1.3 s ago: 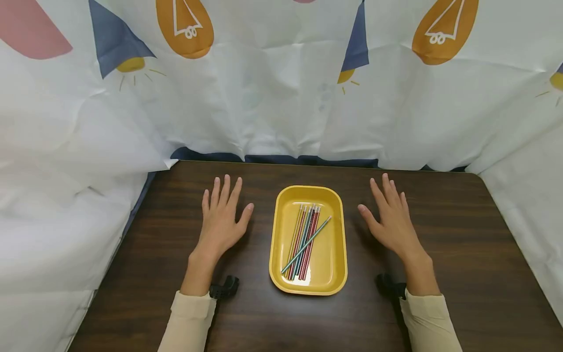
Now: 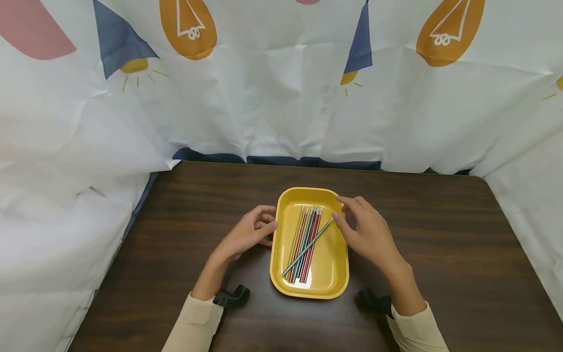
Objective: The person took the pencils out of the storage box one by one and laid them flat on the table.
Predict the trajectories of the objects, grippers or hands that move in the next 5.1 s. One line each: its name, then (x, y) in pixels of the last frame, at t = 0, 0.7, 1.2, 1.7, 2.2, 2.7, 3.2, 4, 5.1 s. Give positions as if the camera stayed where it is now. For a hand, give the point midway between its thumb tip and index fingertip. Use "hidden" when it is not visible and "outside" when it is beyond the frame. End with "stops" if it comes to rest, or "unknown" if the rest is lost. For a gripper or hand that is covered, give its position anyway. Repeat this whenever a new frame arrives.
red pencil: (312, 245) (312, 245) (312, 245) (312, 245) (312, 245) (312, 245) (311, 241) (311, 238) (312, 230)
right hand: (327, 210) (306, 218) (299, 230) (301, 238) (297, 244) (298, 241) (299, 233) (299, 231) (299, 221)

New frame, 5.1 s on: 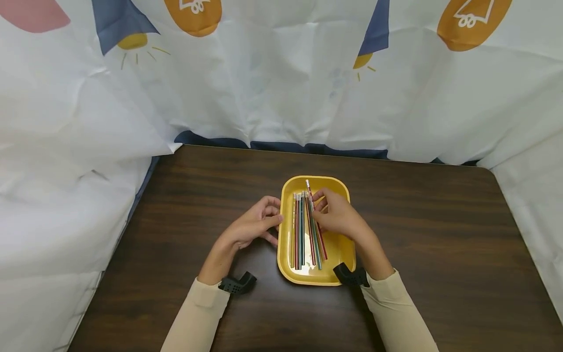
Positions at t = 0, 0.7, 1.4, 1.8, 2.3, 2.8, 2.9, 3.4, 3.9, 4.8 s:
red pencil: (317, 219) (334, 219) (352, 214) (362, 212) (365, 211) (366, 213) (367, 214) (367, 219) (368, 224) (366, 227)
right hand: (304, 209) (324, 205) (343, 200) (353, 197) (358, 197) (359, 200) (359, 200) (359, 205) (358, 209) (358, 214)

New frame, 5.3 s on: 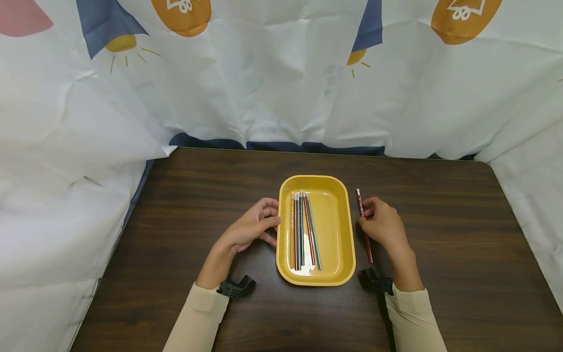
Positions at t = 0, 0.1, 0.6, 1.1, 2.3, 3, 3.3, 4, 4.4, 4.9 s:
right hand: (357, 213) (357, 213) (356, 212) (360, 208) (337, 187) (316, 192) (309, 192) (291, 208) (290, 217) (291, 216)

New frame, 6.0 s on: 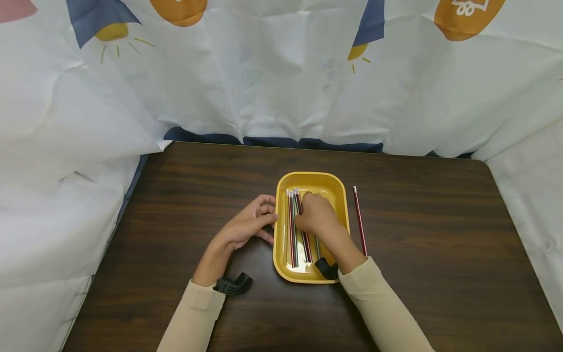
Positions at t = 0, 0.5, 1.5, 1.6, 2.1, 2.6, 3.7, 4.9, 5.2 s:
dark blue pencil: (303, 226) (305, 226) (308, 223) (308, 224) (310, 220) (311, 214) (341, 209) (349, 206) (351, 205)
right hand: (293, 217) (290, 218) (293, 213) (294, 214) (295, 215) (295, 203) (333, 195) (341, 194) (342, 192)

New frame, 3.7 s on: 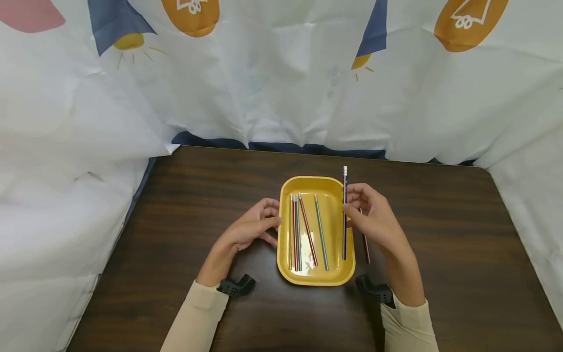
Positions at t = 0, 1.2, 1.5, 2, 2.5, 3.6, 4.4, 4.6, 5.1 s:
dark blue pencil: (345, 212) (353, 209) (354, 209) (357, 208) (366, 209) (374, 215) (372, 220) (372, 220) (369, 224)
right hand: (336, 199) (344, 198) (345, 196) (350, 195) (357, 198) (368, 201) (366, 206) (365, 206) (361, 211)

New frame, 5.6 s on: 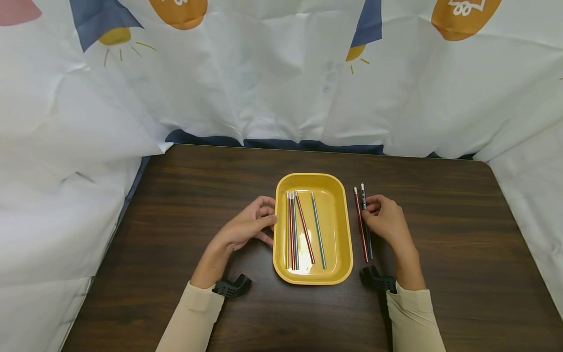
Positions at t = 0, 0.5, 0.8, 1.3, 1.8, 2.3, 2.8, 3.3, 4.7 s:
right hand: (359, 208) (359, 209) (359, 209) (358, 209) (359, 209) (359, 199) (349, 195) (355, 180) (292, 203)

